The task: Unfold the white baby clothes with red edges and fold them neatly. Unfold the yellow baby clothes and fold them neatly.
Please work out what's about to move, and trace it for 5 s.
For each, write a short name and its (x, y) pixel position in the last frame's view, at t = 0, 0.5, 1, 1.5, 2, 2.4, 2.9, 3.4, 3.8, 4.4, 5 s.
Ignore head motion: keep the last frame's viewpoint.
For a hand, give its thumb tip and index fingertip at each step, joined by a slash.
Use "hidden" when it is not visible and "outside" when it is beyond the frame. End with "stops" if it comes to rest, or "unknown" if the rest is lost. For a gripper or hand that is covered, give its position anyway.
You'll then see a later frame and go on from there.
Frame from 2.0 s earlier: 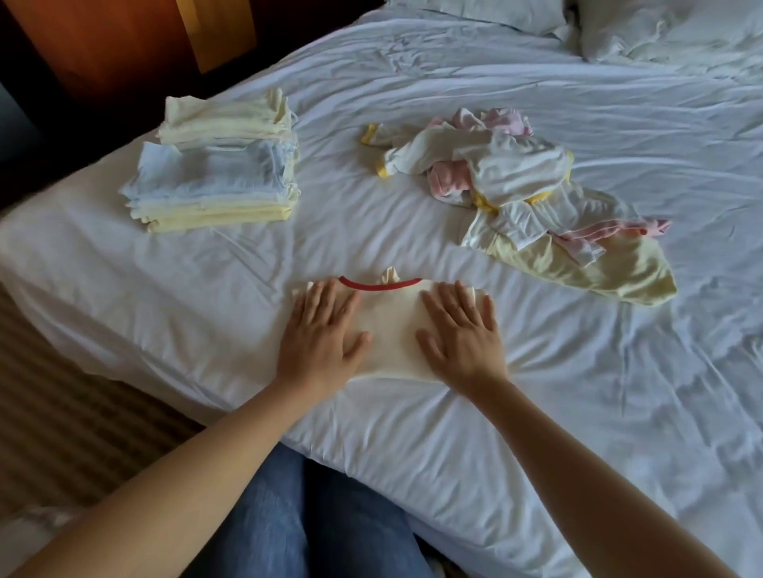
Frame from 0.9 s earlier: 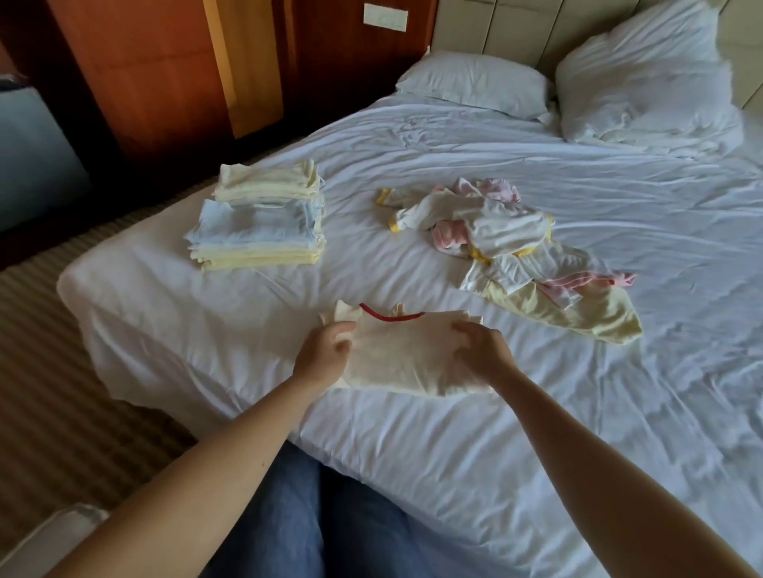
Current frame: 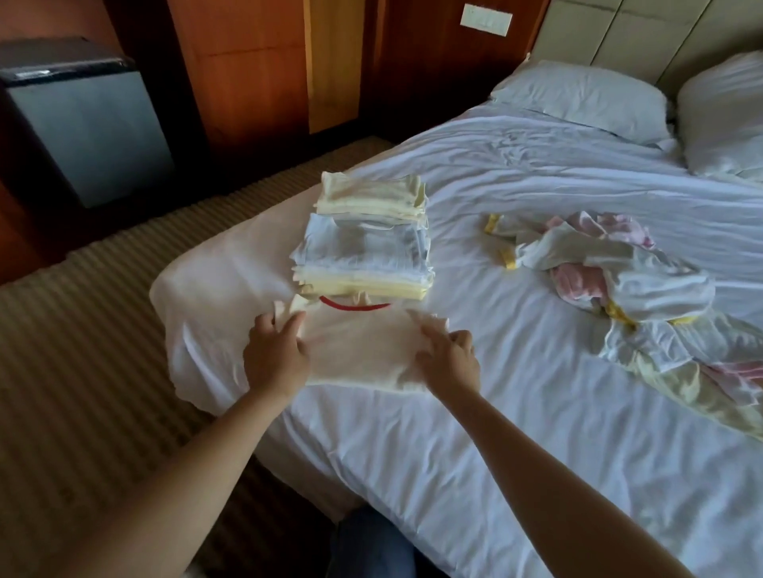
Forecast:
yellow and white sun-print baby romper: (632, 268) (632, 268) (632, 268) (632, 268) (632, 268) (631, 275) (656, 340) (643, 488) (656, 495) outside (625, 558)
left hand: (297, 341)/(299, 313) (341, 343)/(327, 314) (409, 371)/(406, 338) (655, 418)/(653, 372) (661, 327)/(666, 302) (630, 308)/(641, 293) (685, 362)/(670, 354) outside/(627, 572) (666, 538)/(645, 543) outside (659, 510)/(654, 495)
right hand: (425, 355)/(425, 325) (391, 350)/(400, 317) (460, 378)/(458, 334) (718, 441)/(710, 396) (713, 335)/(705, 305) (677, 310)/(666, 303) (725, 366)/(712, 365) outside outside outside (745, 570)/(742, 548)

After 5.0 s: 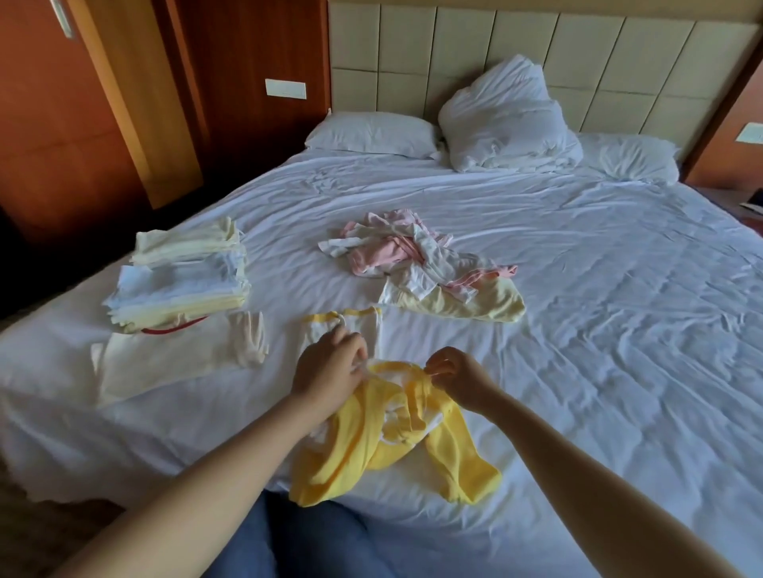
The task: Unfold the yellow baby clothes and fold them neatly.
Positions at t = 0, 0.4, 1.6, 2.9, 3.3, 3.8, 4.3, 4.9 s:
yellow and white sun-print baby romper: (381, 411) (373, 422) (361, 407) (366, 209) (407, 244) (403, 237) (388, 234) (375, 240)
left hand: (369, 364)/(362, 356) (385, 400)/(357, 406) (337, 337)/(306, 357) outside outside/(331, 15) outside/(424, 10) (396, 23)/outside outside
right hand: (438, 384)/(429, 370) (412, 398)/(417, 383) (427, 332)/(411, 323) outside/(481, 20) (489, 7)/(482, 51) outside/(424, 12) outside outside

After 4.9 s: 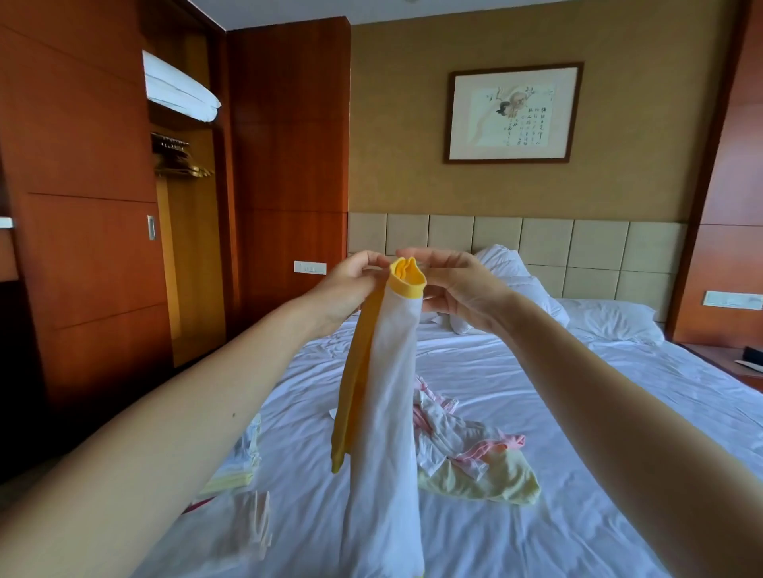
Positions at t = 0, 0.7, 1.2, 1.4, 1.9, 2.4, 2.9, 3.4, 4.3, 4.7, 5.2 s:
yellow and white sun-print baby romper: (384, 429) (402, 431) (378, 539) (377, 568) outside (379, 464) (363, 295) (361, 483) (360, 564) (367, 547) (375, 541)
left hand: (392, 270)/(396, 268) (338, 277)/(344, 284) (335, 416)/(331, 419) (325, 470)/(322, 483) (315, 476)/(319, 483) (319, 346)/(321, 355) (306, 243)/(302, 255) (301, 532)/(298, 536) outside outside outside
right hand: (404, 274)/(396, 259) (445, 290)/(449, 288) (455, 441)/(454, 442) (443, 471)/(445, 475) (446, 531)/(446, 539) (437, 356)/(436, 366) (439, 257)/(431, 271) (440, 519)/(443, 530) outside outside (481, 552)/(471, 527)

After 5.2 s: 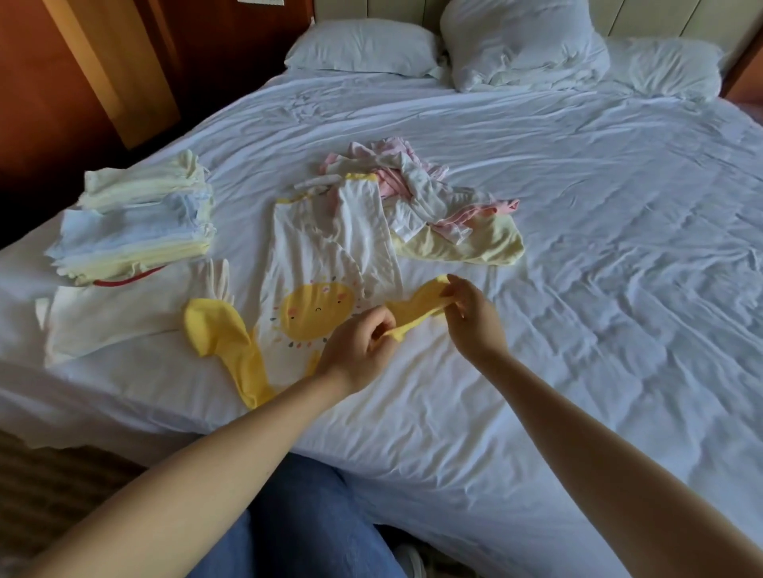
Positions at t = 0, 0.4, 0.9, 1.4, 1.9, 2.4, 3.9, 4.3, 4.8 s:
yellow and white sun-print baby romper: (328, 298) (332, 304) (332, 301) (331, 302) (315, 297) (309, 300) (307, 299) (301, 300) (296, 308)
left hand: (395, 335)/(388, 338) (422, 389)/(418, 387) (410, 345)/(414, 320) (429, 374)/(424, 323) (328, 309)/(343, 307) (307, 337)/(292, 311) (245, 396)/(260, 372) (246, 391)/(256, 366) (251, 369)/(211, 334)
right hand: (450, 306)/(442, 285) (487, 360)/(483, 360) (493, 314)/(490, 291) (486, 319)/(497, 312) (355, 296)/(374, 282) (373, 327)/(366, 319) (224, 329)/(215, 298) (188, 335)/(214, 314) (230, 277)/(229, 268)

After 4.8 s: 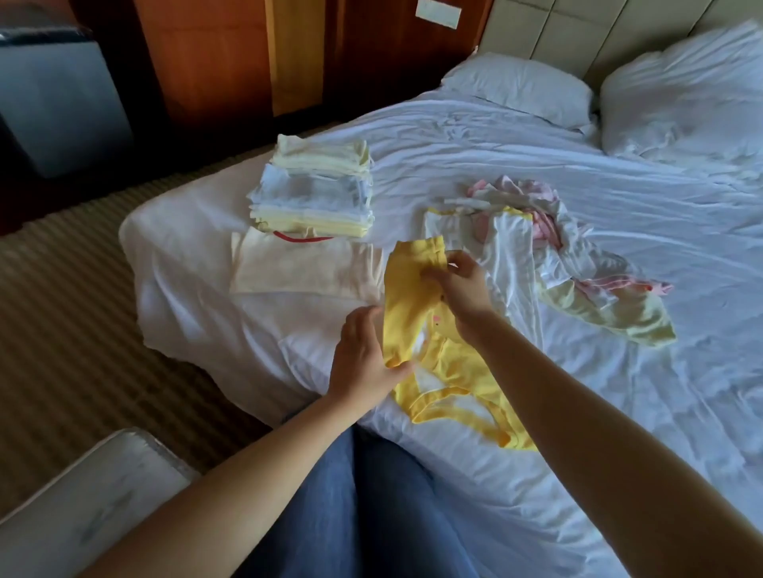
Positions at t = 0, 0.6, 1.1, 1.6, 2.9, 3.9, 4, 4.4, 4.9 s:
yellow and white sun-print baby romper: (471, 322) (486, 319) (481, 322) (479, 322) (479, 322) (459, 370) (459, 370) (459, 370) (460, 362)
left hand: (412, 361)/(382, 315) (445, 383)/(459, 370) (443, 391)/(452, 369) (440, 376)/(434, 370) (434, 374)/(427, 373) (494, 303)/(491, 297) (501, 288)/(499, 278) (489, 276)/(483, 277) (485, 279)/(478, 244)
right hand: (425, 274)/(432, 267) (570, 361)/(541, 348) (507, 393)/(503, 363) (500, 393)/(498, 356) (541, 413)/(519, 404) (540, 315)/(527, 295) (540, 291)/(528, 273) (507, 249)/(505, 233) (517, 243)/(511, 233)

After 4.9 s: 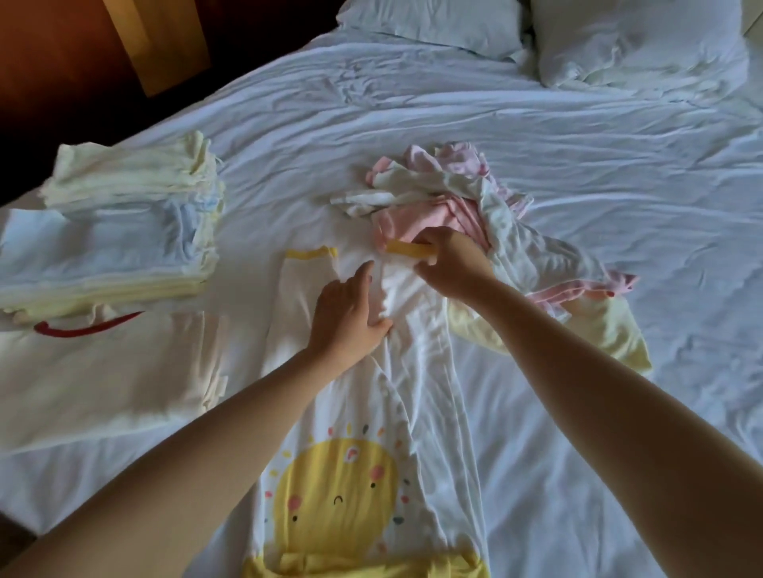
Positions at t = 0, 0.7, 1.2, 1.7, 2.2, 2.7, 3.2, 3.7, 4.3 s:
yellow and white sun-print baby romper: (364, 459) (367, 501) (366, 502) (366, 487) (364, 503) (364, 503) (363, 463) (361, 468) (359, 534)
left hand: (386, 322)/(369, 272) (364, 424)/(387, 419) (387, 355)/(411, 336) (383, 353)/(387, 345) (401, 408)/(398, 354) (327, 373)/(349, 339) (287, 278)/(276, 280) (286, 272)/(277, 267) (267, 406)/(266, 388)
right hand: (422, 263)/(413, 248) (457, 463)/(427, 444) (450, 376)/(446, 343) (465, 340)/(458, 338) (413, 416)/(412, 367) (387, 374)/(396, 342) (326, 269)/(343, 254) (329, 268)/(332, 257) (335, 391)/(331, 383)

